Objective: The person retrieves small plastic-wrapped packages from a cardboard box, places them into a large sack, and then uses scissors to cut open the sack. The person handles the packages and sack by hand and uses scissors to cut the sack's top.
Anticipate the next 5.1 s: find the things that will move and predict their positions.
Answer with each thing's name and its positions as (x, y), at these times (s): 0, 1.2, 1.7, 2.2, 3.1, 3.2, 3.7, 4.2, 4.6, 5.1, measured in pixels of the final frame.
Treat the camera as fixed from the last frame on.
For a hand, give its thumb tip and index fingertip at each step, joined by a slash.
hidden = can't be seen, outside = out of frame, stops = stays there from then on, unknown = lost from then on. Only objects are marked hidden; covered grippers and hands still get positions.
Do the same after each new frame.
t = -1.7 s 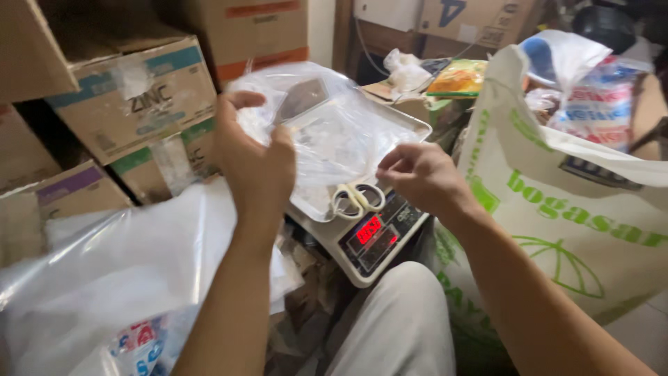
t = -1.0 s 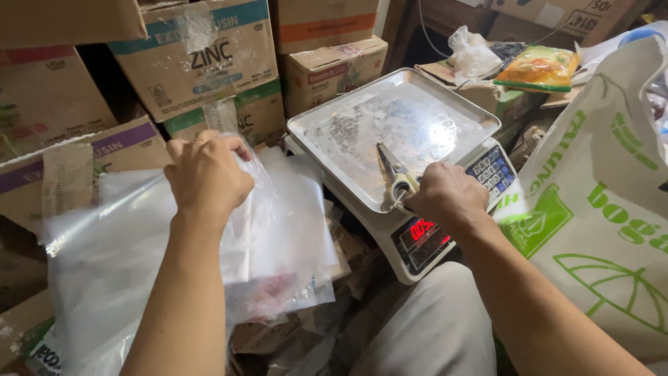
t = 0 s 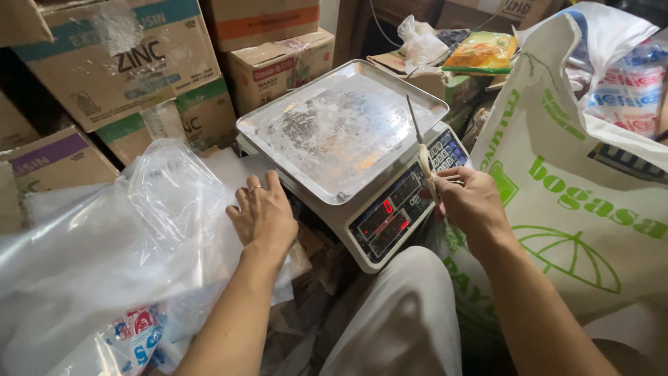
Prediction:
cream-handled scissors: (424, 155) (524, 160) (588, 117) (569, 84) (557, 80) (561, 94) (571, 110) (541, 107) (541, 111) (536, 136)
white and green flour sack: (558, 198) (558, 198) (593, 234) (592, 236) (583, 217) (581, 217) (587, 214) (596, 209) (601, 206) (618, 201)
left hand: (282, 219)/(270, 180) (456, 140)/(448, 124) (554, 48)/(525, 72) (515, 61)/(510, 81) (449, 106)/(462, 120) (453, 94)/(461, 111) (469, 85)/(464, 96) (468, 87)/(464, 94) (468, 91)/(464, 98) (443, 78)/(438, 88)
right hand: (435, 178)/(430, 181) (513, 186)/(498, 181) (572, 150)/(563, 142) (546, 110)/(545, 114) (564, 108)/(558, 103) (576, 120)/(568, 120) (579, 138)/(596, 103) (545, 133)/(563, 101) (545, 135)/(560, 108) (545, 155)/(556, 145)

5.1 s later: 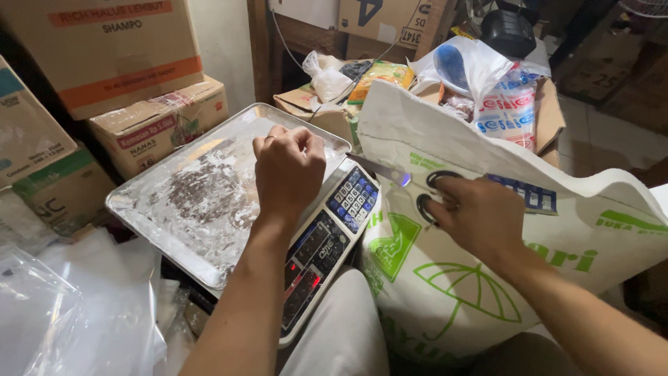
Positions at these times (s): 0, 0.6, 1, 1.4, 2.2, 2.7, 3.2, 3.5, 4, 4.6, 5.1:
cream-handled scissors: (413, 186) (407, 213) (437, 266) (469, 306) (507, 316) (536, 358) outside outside outside outside outside
white and green flour sack: (491, 240) (491, 240) (491, 240) (491, 240) (491, 240) (491, 240) (491, 240) (491, 240) (491, 232) (472, 252) (456, 250)
left hand: (312, 138)/(314, 146) (312, 150)/(313, 157) (336, 165)/(327, 161) (364, 184)/(349, 175) (399, 218)/(387, 203) (409, 231)/(397, 216) (610, 218)/(618, 200) outside outside outside/(667, 253) (632, 238)/(632, 251)
right hand: (426, 203)/(435, 191) (411, 230)/(402, 231) (448, 260)/(444, 289) (486, 314)/(481, 337) (514, 345)/(529, 336) outside outside outside outside outside outside

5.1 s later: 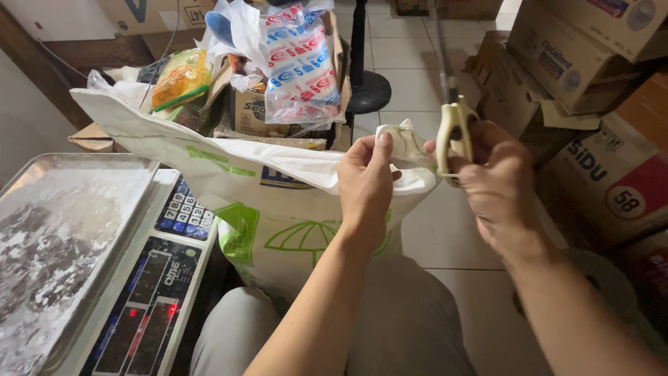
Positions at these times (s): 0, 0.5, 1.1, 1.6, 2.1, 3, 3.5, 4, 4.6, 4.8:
cream-handled scissors: (452, 115) (441, 121) (485, 95) (500, 176) (453, 148) (428, 134) (411, 147) (433, 148) (349, 135) (284, 155)
white and green flour sack: (292, 209) (287, 208) (296, 201) (308, 196) (318, 201) (313, 195) (311, 198) (292, 197) stops
left hand: (383, 134)/(395, 144) (408, 175)/(413, 150) (417, 148)/(428, 132) (398, 84)/(400, 96) (410, 57)/(402, 53) (394, 59)/(386, 59) (371, 68)/(366, 63) (328, 82)/(322, 82) (283, 130)/(288, 126) (197, 175)/(206, 163)
right hand: (458, 165)/(442, 141) (444, 154)/(431, 130) (450, 126)/(464, 116) (528, 167)/(499, 170) (445, 172)/(467, 171) (425, 157)/(455, 137) (408, 167)/(431, 165) (413, 166)/(431, 185) (331, 167)/(329, 176) (258, 192)/(257, 198)

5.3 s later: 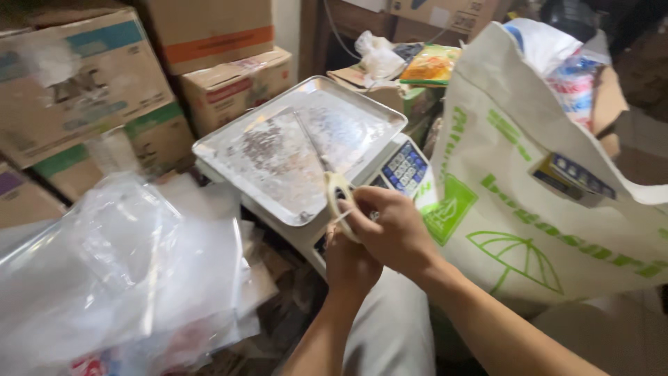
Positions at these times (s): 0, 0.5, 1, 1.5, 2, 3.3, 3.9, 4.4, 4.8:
cream-handled scissors: (333, 186) (288, 198) (292, 199) (284, 203) stops
white and green flour sack: (538, 209) (538, 209) (538, 209) (538, 209) (538, 209) (525, 207) (545, 203) (541, 203) (550, 202)
left hand: (384, 236)/(365, 218) (356, 248)/(348, 244) (403, 249)/(399, 233) (523, 226)/(529, 199) outside outside outside outside outside
right hand: (341, 203)/(352, 215) (290, 212)/(302, 207) (312, 196)/(321, 195) (470, 159)/(468, 152) outside outside outside outside outside

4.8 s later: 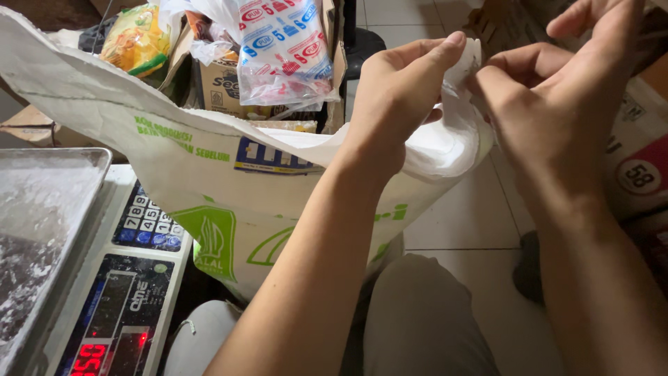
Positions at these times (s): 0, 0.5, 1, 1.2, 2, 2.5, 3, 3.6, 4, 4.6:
white and green flour sack: (277, 193) (276, 194) (276, 195) (275, 195) (281, 198) (281, 199) (283, 198) (296, 183) stops
left hand: (457, 35)/(465, 54) (457, 34)/(465, 53) (458, 37)/(465, 54) (456, 35)/(465, 53) (460, 49)/(469, 63) (481, 80)/(478, 94) (481, 105)/(466, 96) (128, 238)/(137, 216) outside outside
right hand: (496, 74)/(572, 25) (501, 76)/(571, 22) (518, 72)/(575, 16) (509, 75)/(580, 11) (499, 70)/(576, 7) (514, 88)/(519, 87) (534, 98)/(546, 67) (163, 281)/(153, 256) outside outside

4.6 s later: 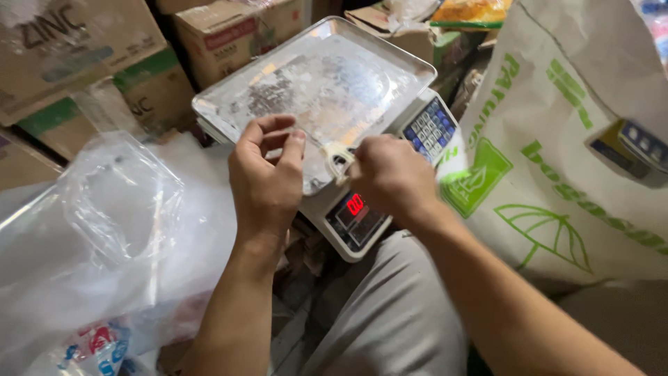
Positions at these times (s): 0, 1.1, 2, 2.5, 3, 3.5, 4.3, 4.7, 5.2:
cream-handled scissors: (334, 157) (516, 171) (600, 60) (632, 58) (623, 59) (624, 56) (637, 61) (641, 60) (553, 33)
white and green flour sack: (564, 167) (564, 167) (564, 185) (554, 185) (552, 188) (560, 181) (558, 182) (559, 181) (545, 176)
left hand: (299, 131)/(296, 121) (489, 93)/(485, 84) (512, 3)/outside (518, 10)/(503, 21) (509, 35)/(500, 31) (522, 25)/(512, 34) (532, 27)/(520, 41) (531, 11)/(511, 13) (510, 8)/(494, 18)
right hand: (355, 162)/(360, 164) (528, 186)/(517, 191) (608, 75)/(602, 82) (643, 79)/(665, 52) (640, 80)/(646, 62) (641, 85)/(651, 64) (646, 81)/(664, 56) (636, 61)/(641, 65) (553, 25)/(558, 17)

